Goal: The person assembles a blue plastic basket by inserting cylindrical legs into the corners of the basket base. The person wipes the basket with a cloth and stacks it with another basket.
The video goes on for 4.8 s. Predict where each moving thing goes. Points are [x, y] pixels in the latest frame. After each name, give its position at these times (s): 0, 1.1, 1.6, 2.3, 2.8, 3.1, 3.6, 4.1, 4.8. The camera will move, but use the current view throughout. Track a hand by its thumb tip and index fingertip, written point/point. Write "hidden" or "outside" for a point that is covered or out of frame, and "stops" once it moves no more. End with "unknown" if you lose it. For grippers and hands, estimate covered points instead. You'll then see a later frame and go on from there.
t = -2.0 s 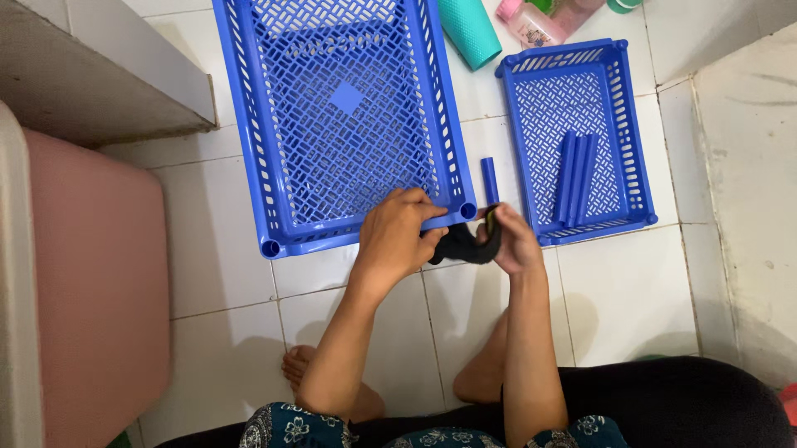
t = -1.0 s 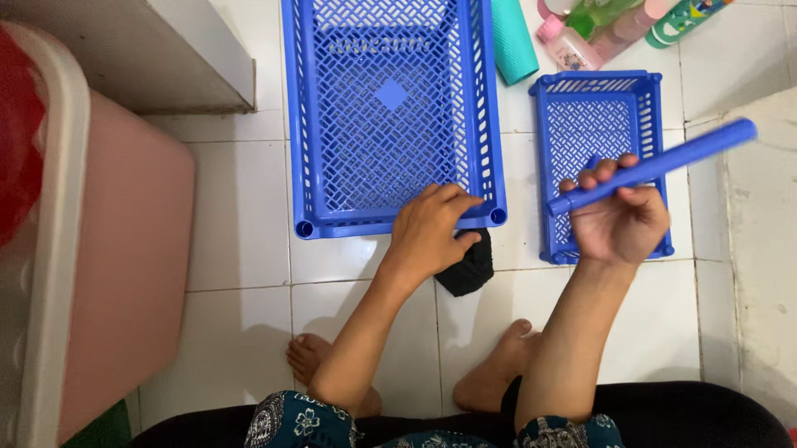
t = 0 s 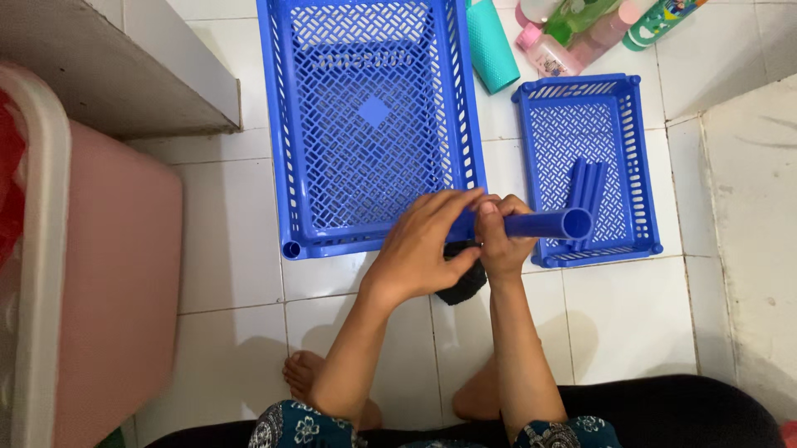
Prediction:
stacked blue basket rack: [372, 119] [363, 114] [360, 110] [374, 102] [389, 98] [372, 92] [385, 92] stops
blue cylindrical leg: [523, 225] [505, 230] [484, 235] [550, 168] stops
blue cylindrical leg: [587, 192] [587, 192] [587, 192] [575, 193] [588, 191] [734, 26] [451, 176] [381, 206] [347, 214]
left hand: [478, 254]/[480, 188] [500, 230]/[504, 219] [499, 229]/[501, 216] [549, 177]/[539, 155] [353, 248]/[308, 170] [364, 228]/[315, 165] [385, 240]/[351, 170] [379, 245]/[359, 180] [380, 247]/[357, 184]
right hand: [488, 202]/[494, 224] [431, 122]/[436, 45] [422, 134]/[426, 76] [545, 222]/[562, 218] [596, 192]/[588, 191] [760, 104]/[767, 90] [487, 161]/[497, 127] [388, 201]/[382, 151] [338, 226]/[332, 188]

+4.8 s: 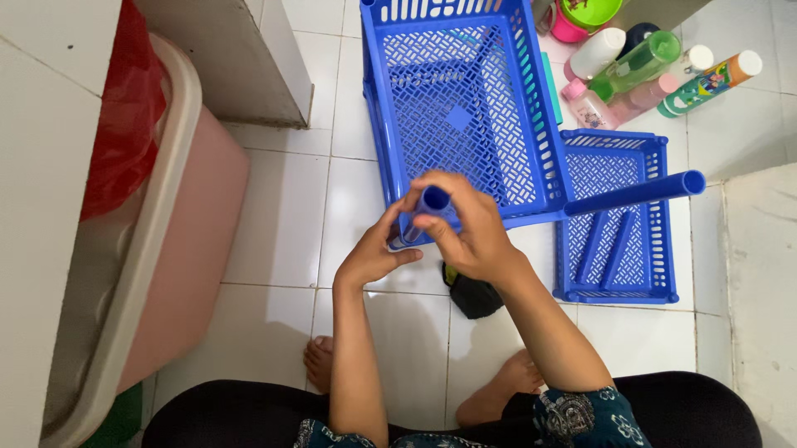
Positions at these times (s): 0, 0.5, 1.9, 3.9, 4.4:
stacked blue basket rack: [458, 119] [457, 117] [455, 118] [472, 122] [442, 141]
blue cylindrical leg: [425, 212] [423, 219] [412, 216] outside outside
left hand: [425, 257]/[414, 195] [440, 236]/[435, 218] [425, 235]/[381, 180] [248, 39]/[301, 49] [286, 3]/[293, 5]
right hand: [416, 220]/[420, 185] [422, 220]/[404, 144] unknown

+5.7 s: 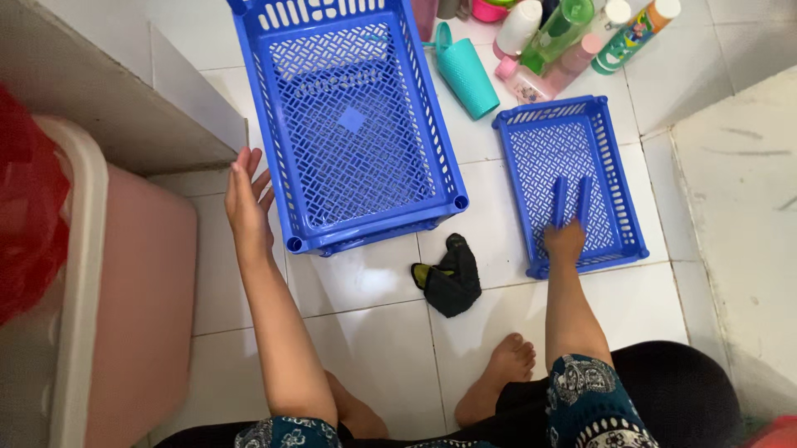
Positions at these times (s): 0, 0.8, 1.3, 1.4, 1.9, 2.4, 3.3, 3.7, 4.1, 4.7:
stacked blue basket rack: [351, 122] [352, 126] [349, 131] [350, 131] [344, 133] [347, 137] [344, 137] [338, 130] [356, 122] [353, 133]
blue cylindrical leg: [559, 205] [514, 160] [482, 192] [484, 192] [477, 190] [477, 192] [472, 191] [464, 185] [482, 176] hidden
blue cylindrical leg: [583, 209] [583, 209] [583, 209] [583, 209] [583, 209] [583, 209] [583, 209] [583, 209] [565, 195] [539, 152]
left hand: [236, 165]/[246, 150] [454, 220]/[450, 204] [448, 228]/[444, 206] [448, 229]/[446, 190] [501, 196]/[480, 197] [497, 207]/[474, 211] [485, 216]/[478, 204] [451, 217]/[444, 197] [468, 205]/[462, 185] [346, 209]/[347, 194]
right hand: [553, 223]/[571, 218] [473, 194]/[486, 171] [459, 216]/[468, 188] [459, 219]/[467, 194] [506, 93]/[502, 67] [477, 91]/[474, 36] [469, 92]/[455, 55] [588, 155]/[624, 147] [549, 222]/[567, 212] [433, 211]/[458, 167]

